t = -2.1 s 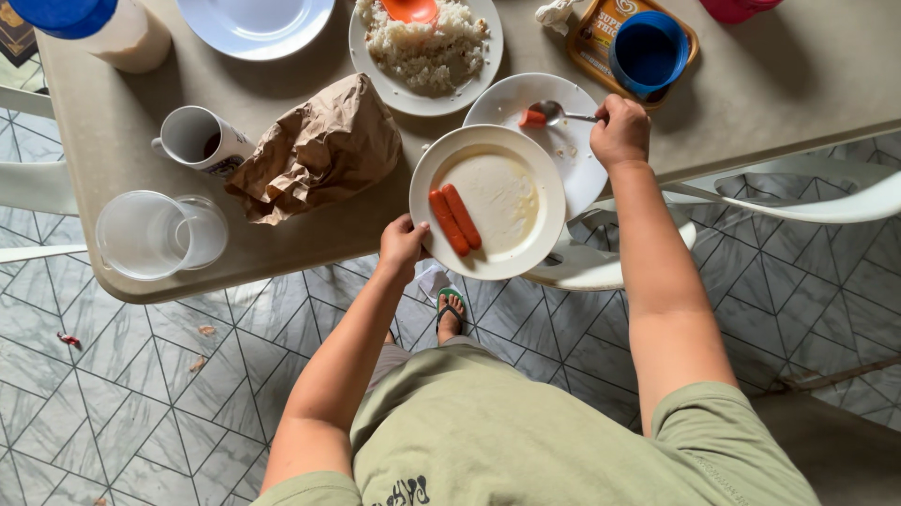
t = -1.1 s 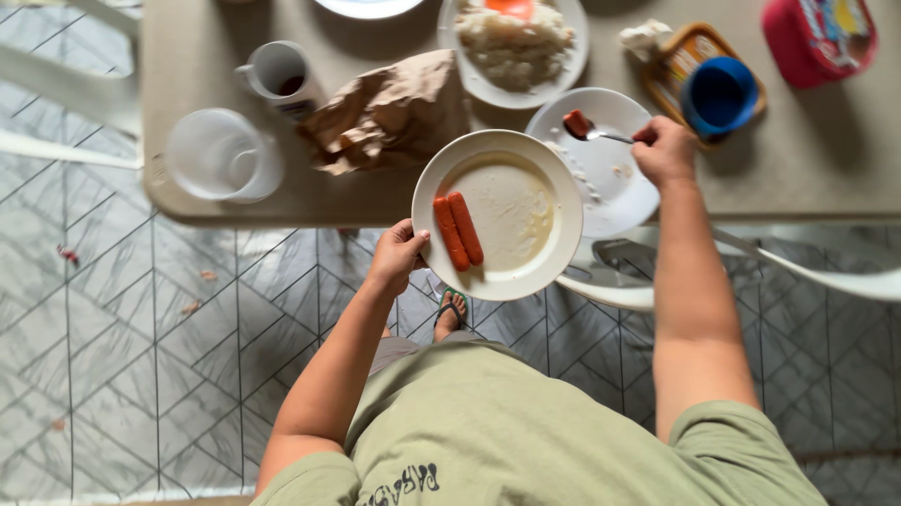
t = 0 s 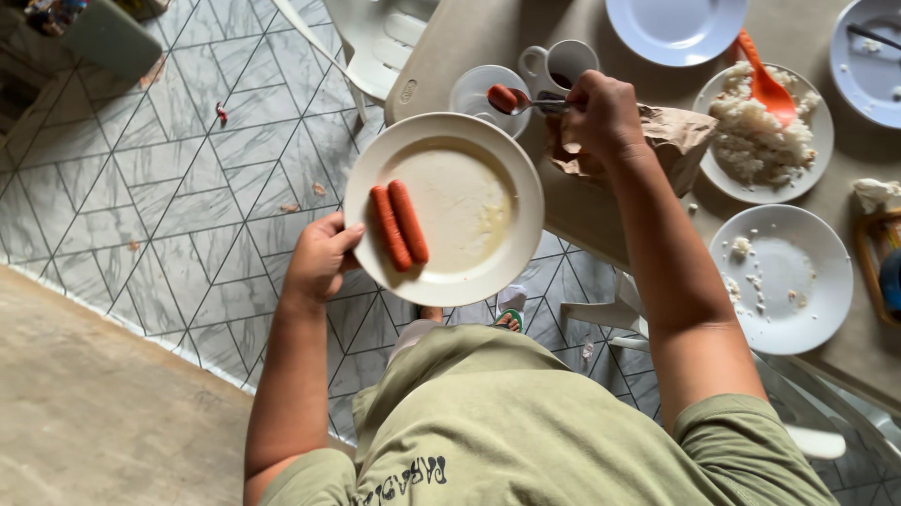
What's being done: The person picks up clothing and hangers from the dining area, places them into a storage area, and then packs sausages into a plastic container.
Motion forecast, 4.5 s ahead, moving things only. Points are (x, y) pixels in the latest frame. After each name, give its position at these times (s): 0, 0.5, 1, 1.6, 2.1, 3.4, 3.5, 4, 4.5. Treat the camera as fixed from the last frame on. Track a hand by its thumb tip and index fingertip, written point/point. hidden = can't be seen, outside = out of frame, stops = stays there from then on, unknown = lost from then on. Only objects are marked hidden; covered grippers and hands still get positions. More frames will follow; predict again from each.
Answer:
cream dinner plate: (443, 209) (489, 196) (531, 189) (550, 195) (545, 191) (548, 187) (549, 184) (535, 192) (532, 192)
metal spoon: (538, 103) (527, 91) (527, 224) (541, 213) (566, 150) (574, 105) (571, 103) (560, 136) (569, 112)
red sausage: (390, 228) (434, 206) (474, 192) (495, 173) (496, 153) (491, 108) (484, 122) stops
red sausage: (408, 222) (453, 204) (494, 188) (516, 166) (529, 139) (535, 133) (533, 130) (516, 137) (496, 113)
left hand: (360, 223)/(370, 220) (407, 198)/(418, 199) (448, 183)/(459, 184) (468, 182)/(477, 184) (463, 185)/(473, 187) (469, 171)/(477, 172) (469, 170)/(477, 171) (449, 179)/(460, 179) (449, 177)/(458, 176)
right hand: (574, 102)/(574, 97) (567, 112)/(570, 111) (574, 226)/(577, 224) (583, 216)/(590, 219) (609, 153)/(619, 155) (597, 107)/(597, 107) (597, 105)/(597, 105) (613, 120)/(617, 119) (593, 108)/(599, 105)

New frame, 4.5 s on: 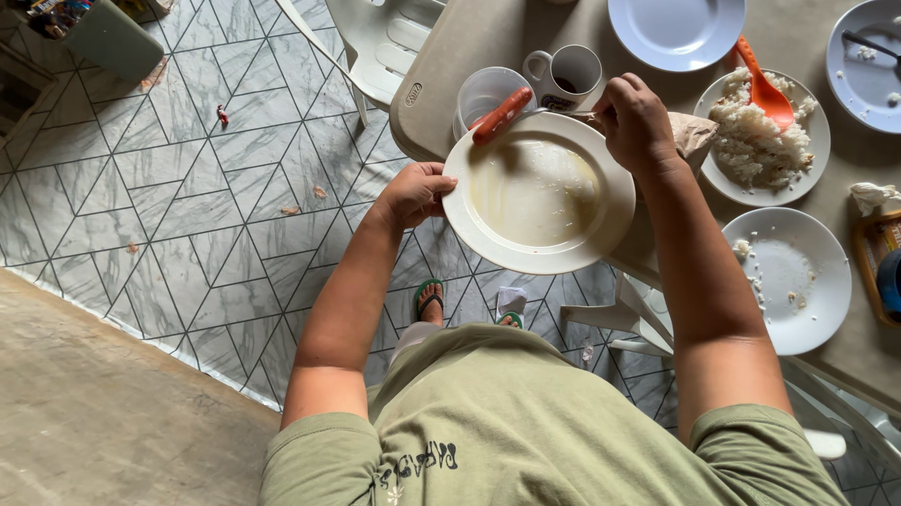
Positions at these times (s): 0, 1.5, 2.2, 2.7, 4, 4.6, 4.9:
cream dinner plate: (538, 193) (648, 61) (676, 31) stops
metal spoon: (574, 114) (717, 94) (661, 58) (669, 54) stops
red sausage: (501, 115) (487, 115) (487, 115) (487, 114) (449, 89) stops
clear plastic container: (493, 98) (493, 98) (493, 98) (498, 106) (452, 84) stops
clear round lid: hidden hidden hidden hidden (523, 136) (527, 191) (520, 209)
left hand: (455, 178)/(464, 177) (658, 88)/(639, 83) (613, 138)/(607, 107) (512, 164)/(442, 95) (522, 145)/(521, 147) (527, 197)/(526, 200) (516, 214)/(516, 216)
right hand: (597, 110)/(603, 107) (738, 139)/(742, 112) (666, 76)/(672, 62) (540, 141)/(533, 133) (552, 138)/(550, 122) (562, 182)/(550, 187) (547, 219)/(543, 204)

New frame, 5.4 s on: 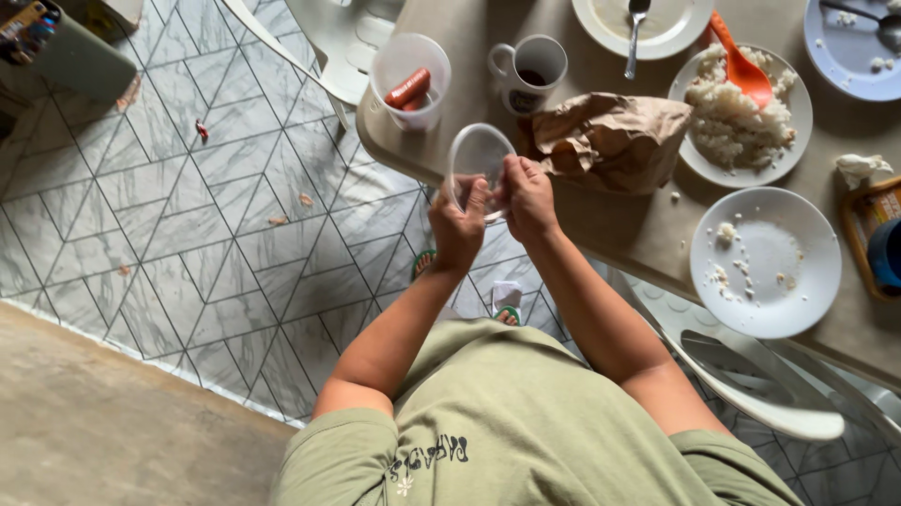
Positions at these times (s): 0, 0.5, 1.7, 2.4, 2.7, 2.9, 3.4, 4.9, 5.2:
clear round lid: (481, 173) (452, 115) (406, 71) (406, 65) (407, 70) (407, 75) (403, 74) (417, 86) (420, 84)
left hand: (481, 180)/(479, 180) (443, 120)/(441, 120) (384, 68)/(365, 39) (376, 56)/(365, 25) (383, 58)/(381, 24) (372, 62)/(378, 44) (380, 64)/(388, 48) (378, 75)/(388, 68) (375, 70)/(393, 65)
right hand: (508, 154)/(505, 170) (487, 92)/(477, 125) (447, 50)/(446, 47) (444, 50)/(422, 15) (443, 61)/(413, 22) (435, 65)/(413, 21) (388, 116)/(377, 36) (445, 46)/(435, 58) (456, 40)/(427, 48)

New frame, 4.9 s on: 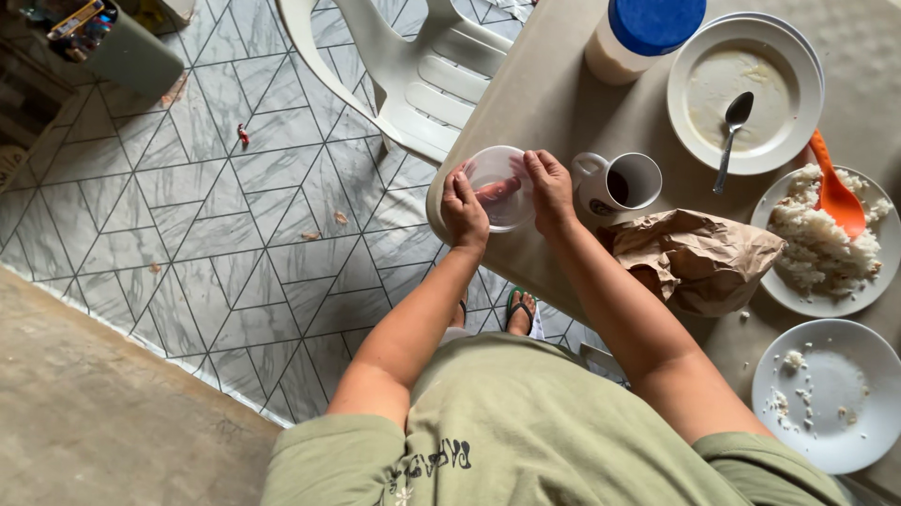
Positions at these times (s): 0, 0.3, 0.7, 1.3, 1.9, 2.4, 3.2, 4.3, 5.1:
red sausage: (496, 188) (495, 190) (498, 201) (751, 317) outside outside outside (370, 227) outside
clear plastic container: (497, 190) (501, 190) (502, 198) (751, 317) outside outside outside (378, 215) outside
clear round lid: (497, 187) (501, 188) (502, 195) (754, 316) outside outside outside (380, 206) outside
red ice cream tub: hidden hidden hidden hidden outside outside outside (375, 274) outside
left hand: (460, 174)/(468, 163) (458, 169)/(474, 161) (498, 232)/(463, 162) (716, 370)/(751, 246) outside outside outside (282, 267)/(301, 230) outside
right hand: (533, 153)/(519, 160) (546, 152)/(513, 154) (544, 163)/(523, 163) (687, 365)/(806, 315) outside outside outside (460, 233)/(446, 216) outside

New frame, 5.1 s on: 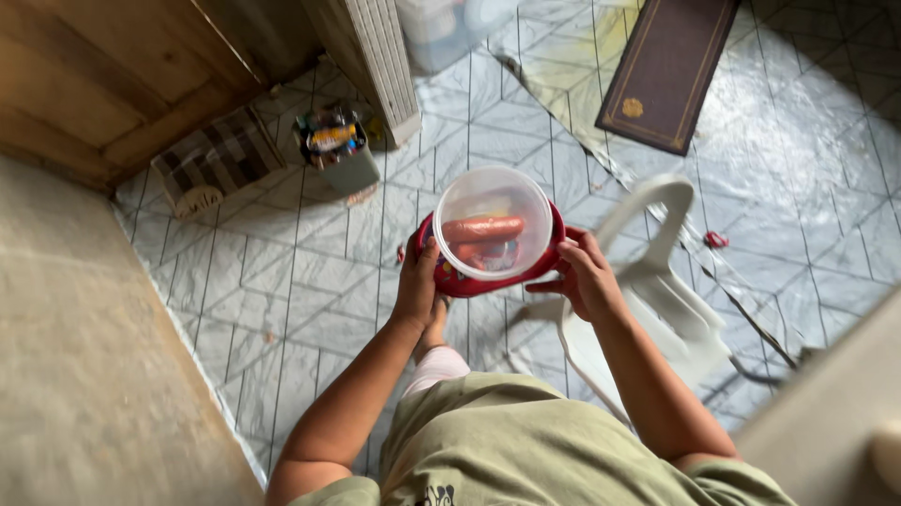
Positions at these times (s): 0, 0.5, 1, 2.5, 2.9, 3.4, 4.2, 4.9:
red sausage: (483, 228) (532, 91) (699, 9) outside outside outside outside outside
clear plastic container: (491, 226) (541, 91) (704, 10) outside outside outside outside outside
clear round lid: (493, 222) (545, 92) (703, 14) outside outside outside outside outside
red ice cream tub: (486, 253) (520, 87) outside outside outside outside outside outside
left hand: (433, 240)/(437, 223) (477, 56)/(492, 61) outside outside outside outside outside outside
right hand: (567, 241)/(556, 227) (606, 106)/(577, 111) (763, 50)/(739, 55) outside outside outside outside outside

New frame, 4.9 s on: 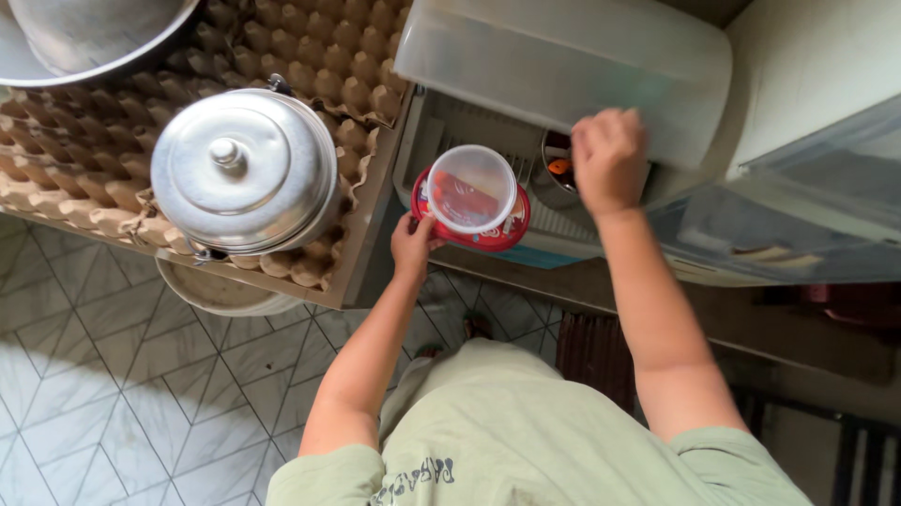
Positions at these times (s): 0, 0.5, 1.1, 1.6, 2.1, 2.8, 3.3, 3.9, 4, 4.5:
red sausage: (467, 194) (483, 134) hidden hidden hidden hidden hidden hidden hidden hidden
clear plastic container: (472, 191) (486, 133) (492, 103) hidden hidden hidden (493, 78) (498, 60) (500, 55) (493, 83)
clear round lid: (472, 188) (486, 127) (492, 99) hidden hidden hidden hidden (501, 45) (503, 40) (497, 58)
red ice cream tub: (472, 211) (483, 158) (485, 141) stops
translucent dish cabinet cover: (563, 70) (577, 49) (569, 109) (553, 124) (531, 135) (564, 157) (572, 55) (594, 29) stops
left hand: (430, 214)/(427, 209) (448, 161)/(444, 164) (448, 181)/(446, 180) (455, 204)/(402, 168) (409, 305)/(354, 293) (473, 248)/(446, 226) (462, 123)/(445, 90) (475, 69)/(471, 58) (481, 60)/(468, 56) (478, 56)/(460, 59)
right hand: (575, 136)/(576, 137) (589, 114)/(596, 110) (553, 223)/(554, 227) (501, 272)/(498, 240) (416, 308)/(401, 289) (534, 225)/(514, 220) (566, 145)/(563, 133) (510, 68)/(539, 58) (506, 61)/(543, 59) (495, 107)/(522, 64)

